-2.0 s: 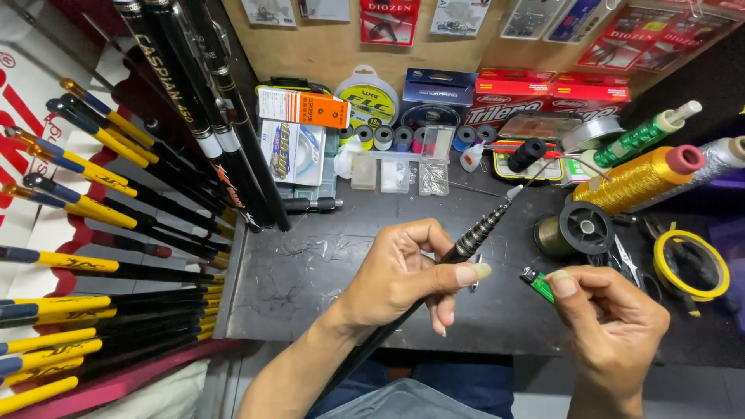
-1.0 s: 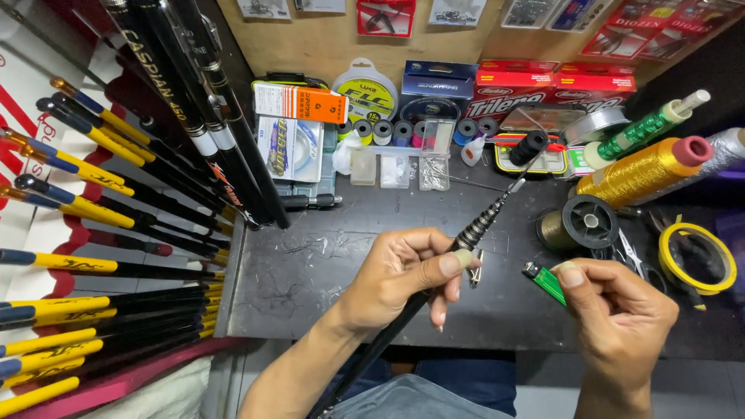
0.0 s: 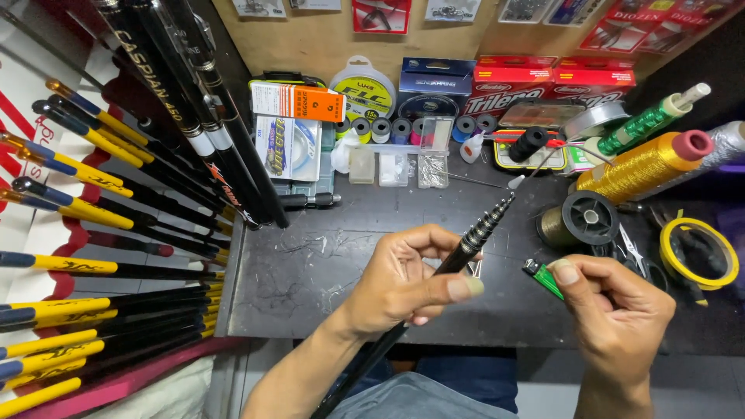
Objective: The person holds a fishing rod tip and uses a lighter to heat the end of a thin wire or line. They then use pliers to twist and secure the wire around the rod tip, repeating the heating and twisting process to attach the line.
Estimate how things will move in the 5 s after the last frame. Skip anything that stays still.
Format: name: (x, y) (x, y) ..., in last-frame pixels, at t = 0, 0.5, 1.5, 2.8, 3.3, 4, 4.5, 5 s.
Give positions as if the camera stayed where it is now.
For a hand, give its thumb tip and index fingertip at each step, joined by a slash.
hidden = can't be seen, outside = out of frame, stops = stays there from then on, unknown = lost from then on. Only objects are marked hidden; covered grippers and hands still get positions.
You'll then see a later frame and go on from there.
black telescopic fishing rod: (441, 275) (444, 274) (445, 285) (453, 284) (453, 287) (457, 287) (459, 299) (462, 299)
green lighter: (545, 278) (544, 277) (532, 267) stops
left hand: (467, 276)/(471, 265) (464, 272)/(475, 270) (464, 269)/(485, 277) (484, 288)/(464, 284) (474, 275)/(477, 291) (490, 300)/(473, 275) (481, 277)/(504, 288) (490, 290)/(488, 294)
right hand: (561, 265)/(558, 265) (558, 264)/(557, 264) (544, 269)/(542, 267) (544, 268)/(541, 267) (545, 272)/(542, 271) (541, 275)/(539, 275) stops

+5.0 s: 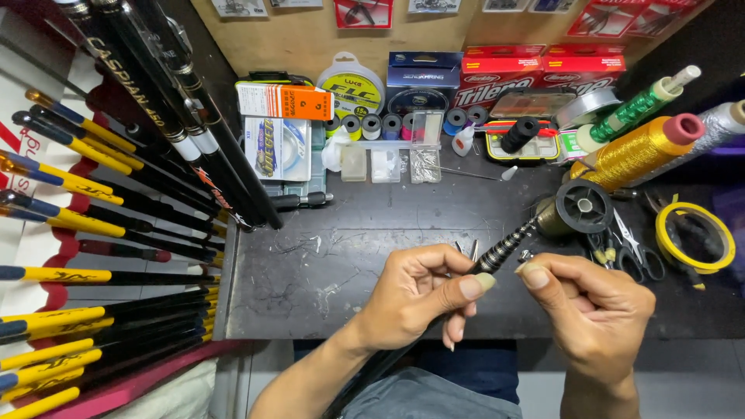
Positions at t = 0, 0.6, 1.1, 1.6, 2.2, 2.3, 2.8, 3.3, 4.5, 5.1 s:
black telescopic fishing rod: (452, 294) (454, 293) (457, 306) (468, 310) (462, 302) (460, 301) (457, 306) (461, 301) (459, 296) (462, 307)
green lighter: (526, 257) (526, 256) hidden hidden (547, 272) stops
left hand: (479, 285)/(478, 288) (486, 293)/(483, 269) (479, 293)/(483, 287) (494, 309)/(493, 296) (491, 297)/(488, 282) (486, 293)/(485, 279) (470, 285)/(496, 284) (490, 310)/(474, 284) (487, 301)/(474, 280) (480, 290)/(502, 291)
right hand: (530, 269)/(527, 268) (529, 268)/(526, 266) (526, 270)/(524, 261) (563, 265)/(552, 270) (518, 304)/(516, 301) (509, 304)/(509, 303) (547, 287)/(552, 286) (539, 285)/(543, 287) (545, 293)/(547, 295) (533, 288)/(537, 288)

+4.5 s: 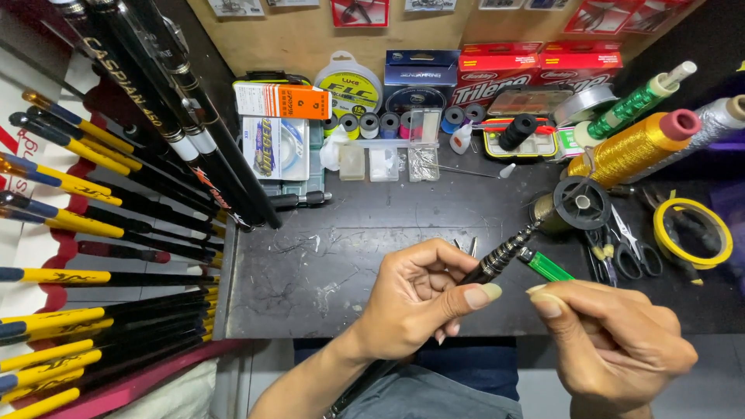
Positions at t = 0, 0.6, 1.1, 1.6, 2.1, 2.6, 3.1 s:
left hand: (485, 296)/(473, 275) (479, 285)/(501, 286) (484, 288)/(482, 270) (482, 288)/(480, 270) (495, 312)/(488, 272) (490, 302)/(490, 283) (493, 303)/(501, 271)
right hand: (543, 287)/(546, 289) (531, 282)/(535, 282) (532, 294)/(534, 300) (538, 282)/(543, 284) (533, 279)/(538, 281) (531, 281)/(537, 281) (526, 280)/(532, 282)

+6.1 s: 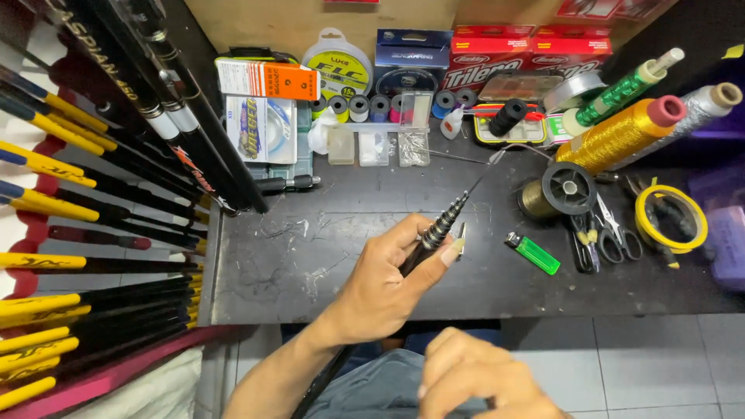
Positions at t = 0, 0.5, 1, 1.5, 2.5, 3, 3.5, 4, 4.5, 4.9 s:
black telescopic fishing rod: (407, 268) (411, 274) (414, 276) (387, 264) (326, 230) (324, 222) (324, 223) (346, 235) (355, 239) (355, 239)
thin metal pin: hidden hidden hidden hidden hidden hidden hidden (407, 216) (393, 225) (393, 229)
left hand: (453, 250)/(448, 255) (455, 255)/(452, 257) (459, 258)/(456, 261) (431, 243)/(425, 248) (363, 208)/(356, 215) (361, 200)/(354, 206) (361, 200)/(357, 206) (383, 209)/(378, 218) (391, 212)/(385, 219) (392, 213)/(386, 218)
right hand: (467, 415)/outside (518, 262)/(484, 221) (483, 251)/(476, 258) (485, 238)/(479, 237) (385, 171)/(391, 172) (379, 167)/(382, 171) (379, 167)/(382, 170) (432, 234)/(434, 232) (410, 236)/(415, 235) (409, 242)/(415, 239)

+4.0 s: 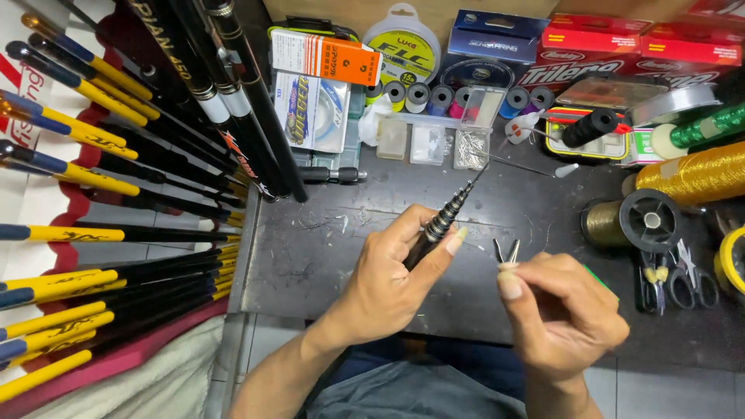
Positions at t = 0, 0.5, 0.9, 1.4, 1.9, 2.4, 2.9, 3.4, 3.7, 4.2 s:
black telescopic fishing rod: (410, 262) (419, 269) (420, 268) (420, 269) (409, 267) (403, 261) (418, 260) (437, 267) (432, 286) (438, 304)
thin metal pin: (480, 248) (463, 257) (463, 261) (461, 256) hidden hidden hidden hidden hidden hidden
left hand: (457, 241)/(448, 247) (467, 246)/(456, 250) (469, 247)/(456, 248) (470, 249)/(457, 252) (460, 243)/(450, 250) (455, 226)/(456, 225) (473, 220)/(474, 222) (493, 236)/(487, 237) (492, 251)/(478, 257) (501, 276)/(491, 279)
right hand: (508, 274)/(510, 271) (483, 274)/(489, 274) (481, 281)/(488, 278) (481, 271)/(485, 271) (523, 246)/(524, 246) (434, 185)/(441, 191) (525, 183)/(532, 182) unknown

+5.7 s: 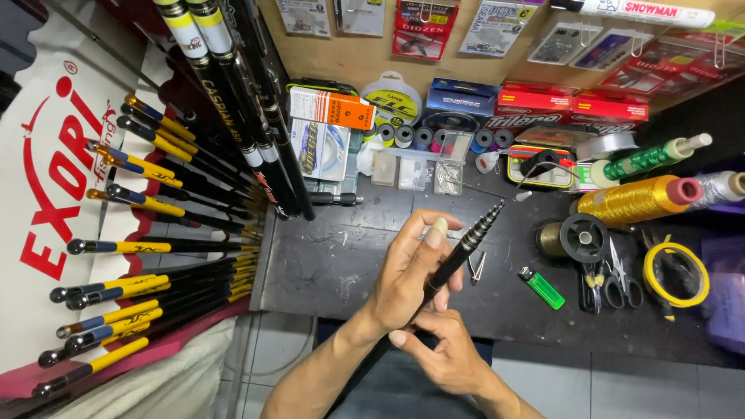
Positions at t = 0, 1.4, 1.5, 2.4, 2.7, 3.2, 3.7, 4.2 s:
black telescopic fishing rod: (431, 289) (452, 293) (451, 293) (459, 297) (459, 296) (462, 297) (464, 302) (468, 311)
left hand: (444, 239)/(460, 234) (476, 310)/(464, 272) (476, 310)/(465, 272) (476, 309)/(471, 282) (480, 308)/(472, 280) (481, 310)/(474, 281) (480, 317)/(477, 289) (474, 313)/(487, 298)
right hand: (394, 333)/(408, 346) (520, 281)/(519, 288) (524, 280)/(522, 287) (531, 278)/(533, 283) (537, 287)/(536, 291) (537, 281)/(537, 286) (537, 286)/(537, 291) (536, 291)/(534, 294)

